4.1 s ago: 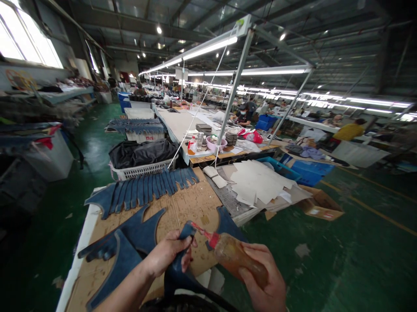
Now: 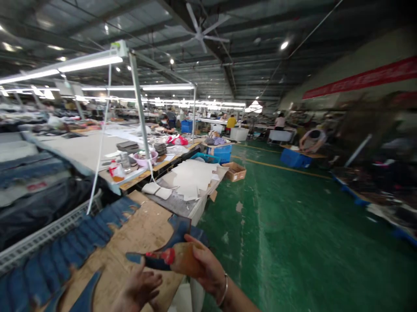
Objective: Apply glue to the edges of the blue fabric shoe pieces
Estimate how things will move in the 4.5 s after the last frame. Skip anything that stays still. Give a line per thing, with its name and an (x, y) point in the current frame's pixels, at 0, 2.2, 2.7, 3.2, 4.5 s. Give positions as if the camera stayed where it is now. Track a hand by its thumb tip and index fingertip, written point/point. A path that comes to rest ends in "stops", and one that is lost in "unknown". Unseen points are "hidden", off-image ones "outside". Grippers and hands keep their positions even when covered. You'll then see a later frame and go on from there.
glue squeeze bottle with red nozzle: (184, 259) (173, 252) (180, 249) (197, 248) (190, 250)
blue fabric shoe piece: (154, 259) hidden hidden (159, 270) (147, 294)
right hand: (193, 252)/(185, 239) (174, 260)/(166, 244) (184, 247)/(179, 237) (206, 247)/(203, 236) (196, 255)/(196, 247)

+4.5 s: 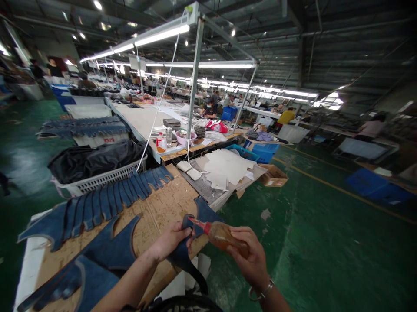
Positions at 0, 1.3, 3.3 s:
glue squeeze bottle with red nozzle: (225, 238) (226, 250) (228, 243)
blue fabric shoe piece: (182, 254) (149, 235) (163, 225)
left hand: (194, 230)/(194, 236) (175, 226)/(188, 215) (182, 224)/(196, 216)

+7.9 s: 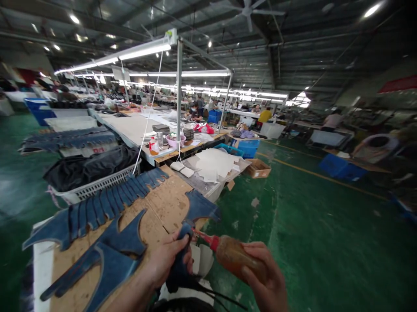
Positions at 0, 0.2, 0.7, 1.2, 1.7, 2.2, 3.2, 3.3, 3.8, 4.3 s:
glue squeeze bottle with red nozzle: (237, 258) (224, 248) (207, 245) (225, 241) (224, 257) (224, 249) (213, 250) (209, 248) (203, 235) (206, 225)
blue fabric shoe piece: (179, 271) (165, 273) (153, 272) (163, 267) (135, 236) (139, 243) (164, 212) (171, 208) (196, 205) (188, 226)
left hand: (190, 236)/(192, 241) (179, 233)/(181, 240) (170, 231)/(173, 238) (177, 231)/(181, 235) (163, 233)/(180, 226) (161, 235)/(178, 228) (166, 191)/(168, 190) (172, 184)/(173, 183) (188, 182)/(191, 185) (187, 232)/(189, 228)
right hand: (243, 265)/(244, 254) (229, 257)/(231, 248) (211, 248)/(211, 241) (230, 241)/(230, 233) (231, 254)/(227, 247) (230, 245)/(226, 238) (226, 244)/(216, 238) (223, 247)/(213, 238) (212, 230)/(204, 221) (210, 218)/(205, 219)

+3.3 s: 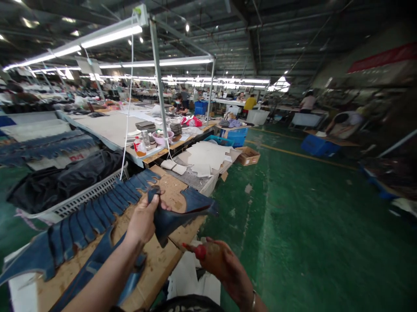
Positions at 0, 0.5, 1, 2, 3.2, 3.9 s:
glue squeeze bottle with red nozzle: (212, 257) (205, 243) (207, 230) (213, 228) (226, 235) (223, 243)
blue fabric shoe piece: (166, 222) (193, 209) (187, 233) (173, 255) (173, 230) (167, 231)
left hand: (163, 195)/(164, 192) (182, 186)/(185, 188) (187, 241)/(189, 235) (175, 215)/(178, 221) (175, 228)/(182, 226) (160, 235)/(174, 225)
right hand: (228, 254)/(216, 244) (214, 236)/(204, 226) (210, 222)/(205, 223) (217, 233)/(218, 224) (232, 233)/(231, 224) (228, 242)/(225, 233)

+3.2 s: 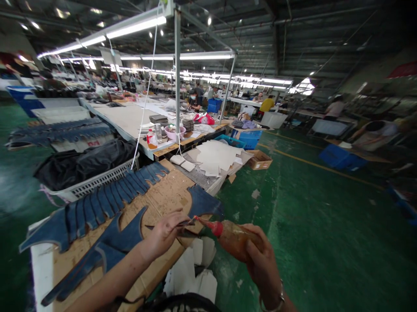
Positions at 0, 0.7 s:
glue squeeze bottle with red nozzle: (237, 241) (233, 249)
left hand: (185, 226)/(192, 224) (170, 230)/(184, 223)
right hand: (245, 241)/(242, 230) (239, 248)/(236, 239)

